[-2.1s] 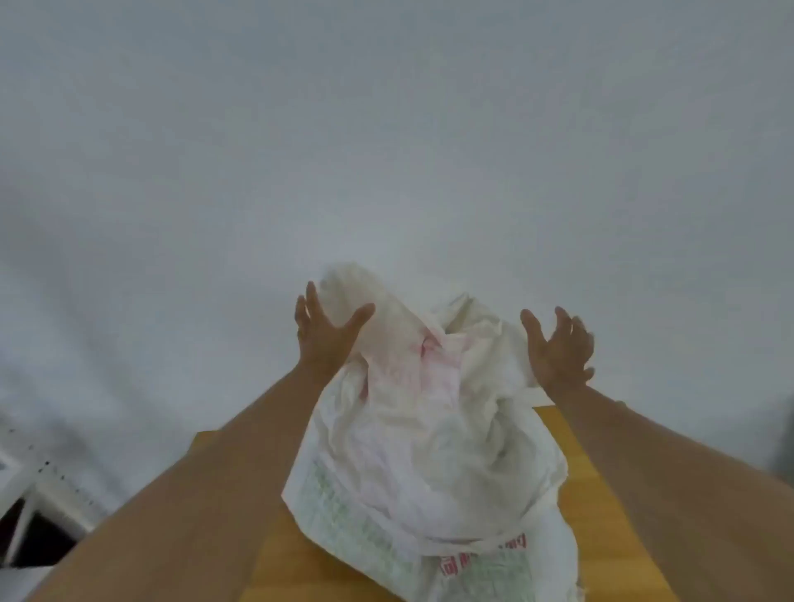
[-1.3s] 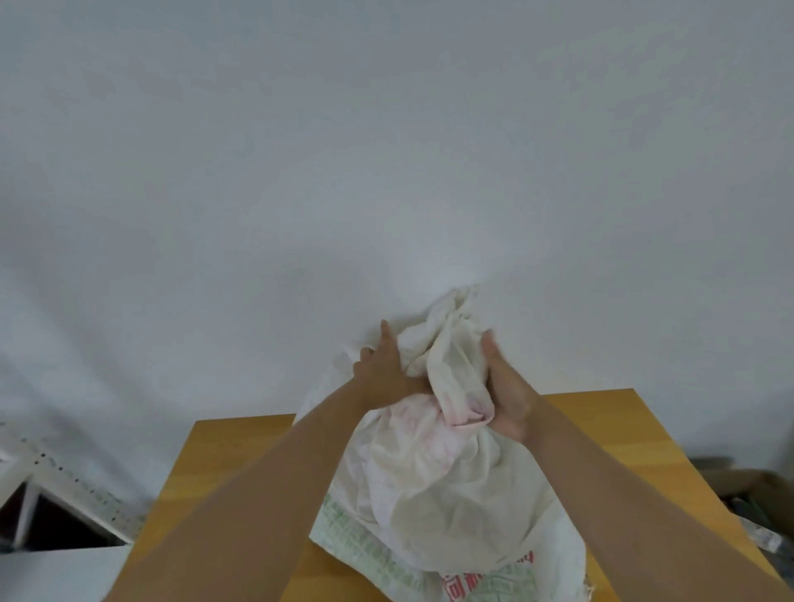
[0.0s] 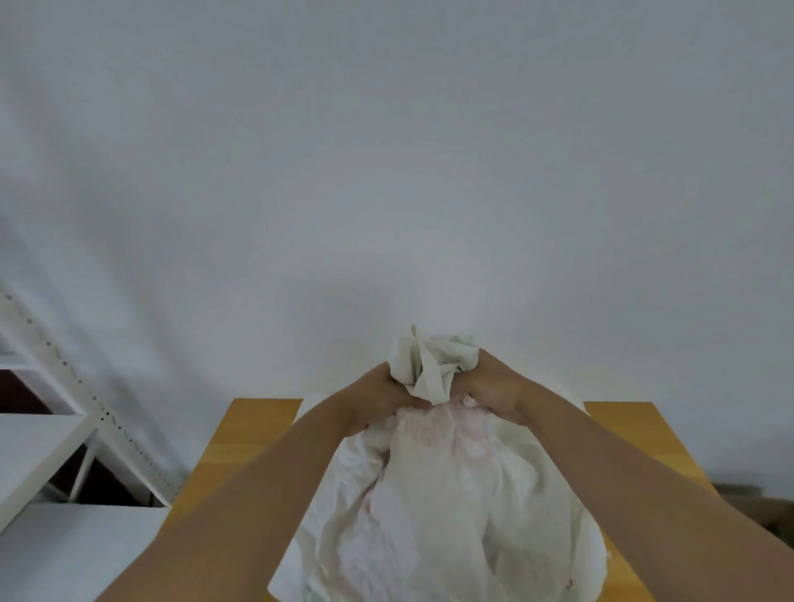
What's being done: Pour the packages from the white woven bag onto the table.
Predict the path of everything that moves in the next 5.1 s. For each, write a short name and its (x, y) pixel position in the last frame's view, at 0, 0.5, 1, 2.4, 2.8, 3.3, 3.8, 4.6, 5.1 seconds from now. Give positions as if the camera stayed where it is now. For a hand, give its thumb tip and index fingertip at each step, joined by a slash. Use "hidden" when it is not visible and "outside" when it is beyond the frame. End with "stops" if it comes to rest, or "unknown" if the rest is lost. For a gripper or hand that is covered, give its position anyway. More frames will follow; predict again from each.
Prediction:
white woven bag: (440, 496) (430, 505) (436, 509) (458, 478) (439, 482) (424, 483) (404, 457) (401, 445) (406, 465)
left hand: (438, 402)/(442, 373) (428, 405)/(419, 404) (455, 433)/(460, 406) (415, 468)/(382, 433) (381, 501)/(380, 485) (380, 512)/(369, 499) (429, 557)/(383, 531) (340, 582)/(347, 596) (294, 473)/(341, 517)
right hand: (433, 391)/(421, 371) (420, 395)/(427, 359) (430, 442)/(429, 445) (511, 449)/(553, 420) (519, 471)/(551, 431) (514, 475)/(518, 472) (504, 407)/(507, 411) (500, 399)/(486, 373) (481, 374)/(483, 407)

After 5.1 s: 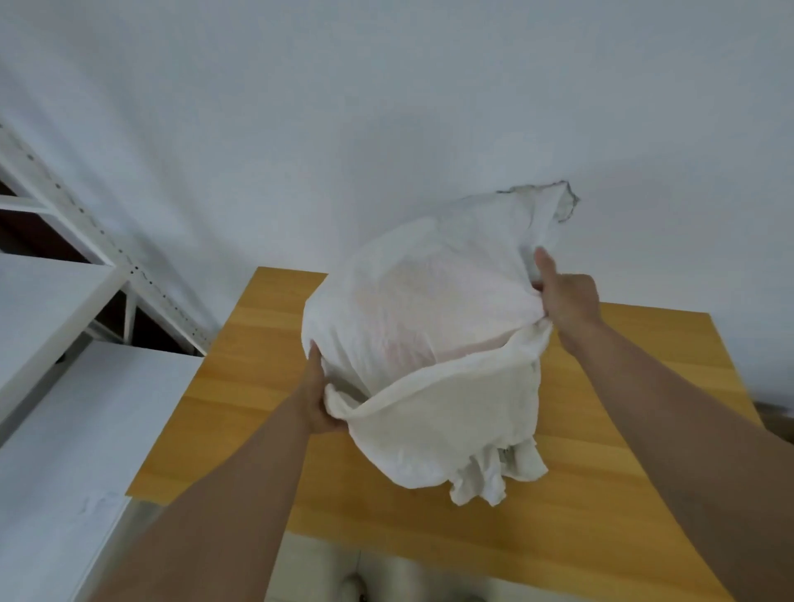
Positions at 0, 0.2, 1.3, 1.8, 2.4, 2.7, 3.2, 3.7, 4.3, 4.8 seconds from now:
white woven bag: (432, 341) (441, 356) (482, 341) (476, 349) (466, 353) (467, 363) (479, 344) (505, 307) (518, 297) (520, 288)
left hand: (315, 335)/(361, 381) (324, 344)/(372, 383) (374, 365)/(380, 356) (365, 316)/(308, 313) (386, 347)/(370, 257) (399, 350)/(393, 277) (399, 273)/(392, 272) (394, 230)/(399, 236) (393, 220)/(399, 224) (394, 205)/(398, 211)
right hand: (536, 252)/(528, 292) (522, 308)/(555, 315) (608, 353)/(601, 344) (591, 351)/(585, 351) (508, 306)/(562, 242) (529, 323)/(583, 287) (562, 251)/(597, 236) (591, 194)/(621, 180) (607, 168)/(636, 157) (604, 147)/(635, 135)

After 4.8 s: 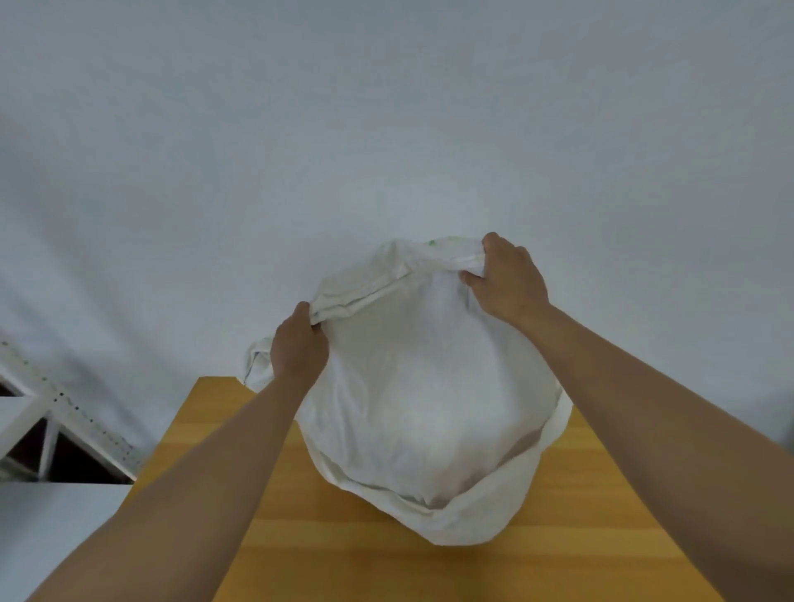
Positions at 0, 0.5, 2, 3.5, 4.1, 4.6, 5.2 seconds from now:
white woven bag: (422, 387) (420, 387) (413, 385) (467, 408) (460, 418) (437, 424) (399, 393)
left hand: (308, 323)/(311, 328) (321, 325)/(313, 315) (351, 310)/(350, 295) (388, 353)/(392, 345) (365, 355)/(369, 351) (351, 356)/(355, 339) (309, 329)/(312, 313)
right hand: (464, 270)/(484, 260) (459, 271)/(482, 263) (466, 296)/(465, 297) (557, 328)/(565, 326) (530, 348)/(532, 339) (504, 376)/(498, 379) (474, 334)/(474, 344)

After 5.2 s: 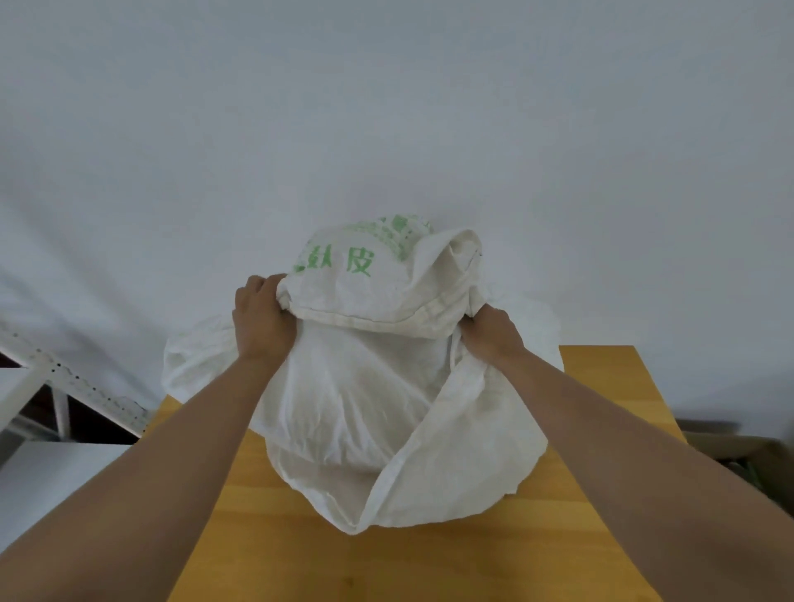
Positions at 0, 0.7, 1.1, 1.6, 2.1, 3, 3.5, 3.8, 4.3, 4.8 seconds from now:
white woven bag: (378, 375) (366, 365) (360, 353) (360, 363) (358, 348) (316, 339) (305, 330) (325, 368) (334, 385) (345, 369)
left hand: (279, 307)/(283, 289) (245, 307)/(244, 298) (242, 304)/(247, 292) (238, 309)/(245, 303) (225, 301)/(233, 294) (184, 277)/(187, 240) (172, 260)/(178, 219) (255, 319)/(207, 271) (270, 433)/(255, 394) (259, 368)/(263, 340)
right hand: (463, 310)/(464, 320) (437, 304)/(436, 304) (441, 291)/(434, 284) (426, 298)/(425, 292) (421, 274)/(418, 273) (393, 240)/(400, 249) (397, 231)/(405, 245) (424, 278)/(449, 239) (443, 296)/(440, 305) (384, 311)/(397, 318)

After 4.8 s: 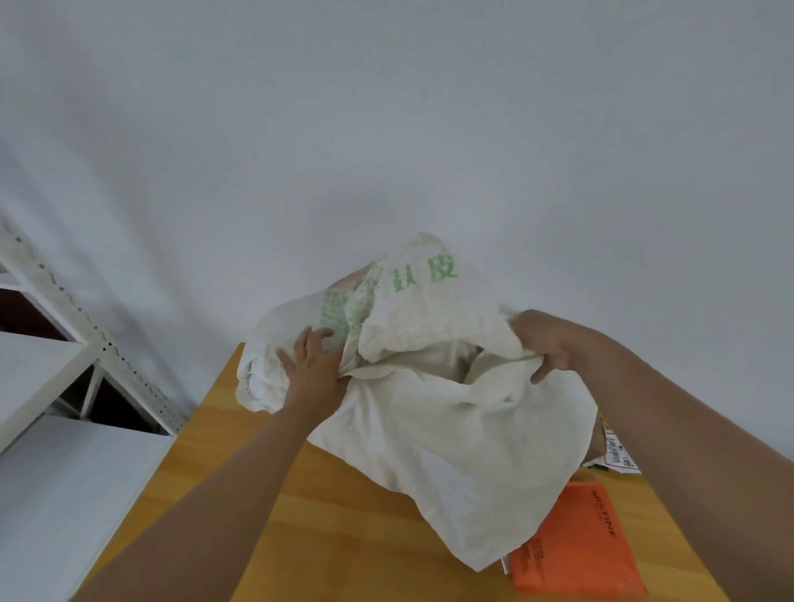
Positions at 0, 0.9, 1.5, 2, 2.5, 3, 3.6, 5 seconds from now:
white woven bag: (434, 391) (428, 386) (423, 398) (438, 394) (432, 395) (417, 380) (391, 383) (404, 424)
left hand: (342, 377)/(348, 349) (397, 331)/(423, 310) (299, 333)/(290, 346) (382, 333)/(395, 325) (397, 343)/(414, 332) (349, 321)/(338, 322) (313, 385)/(314, 393) (339, 394)/(342, 390)
right hand: (488, 340)/(494, 347) (412, 362)/(436, 276) (501, 335)/(497, 340) (422, 355)/(449, 268) (438, 356)/(424, 324) (446, 311)/(443, 291) (407, 327)/(404, 313) (445, 389)/(440, 370)

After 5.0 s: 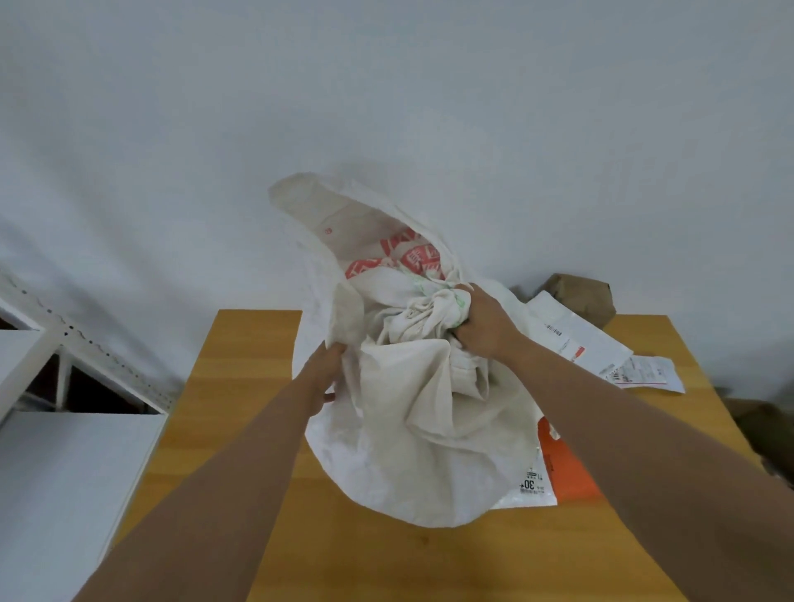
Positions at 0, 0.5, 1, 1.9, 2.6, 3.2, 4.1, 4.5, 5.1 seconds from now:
white woven bag: (416, 366) (448, 363) (381, 320) (324, 300) (347, 267) (365, 226) (412, 260) (411, 286) (345, 264)
left hand: (343, 345)/(345, 341) (373, 349)/(377, 345) (274, 285)/(277, 283) (196, 259)/(213, 267) (183, 210)/(203, 215) (203, 166)/(229, 189) (316, 174)/(272, 144) (408, 209)/(361, 146) (276, 167)/(236, 160)
right hand: (454, 326)/(447, 307) (486, 321)/(477, 305) (381, 229)/(380, 208) (336, 207)/(343, 187) (387, 141)/(380, 107) (410, 98)/(394, 70) (406, 94)/(378, 77) (363, 104)/(339, 110) (422, 226)/(432, 84)

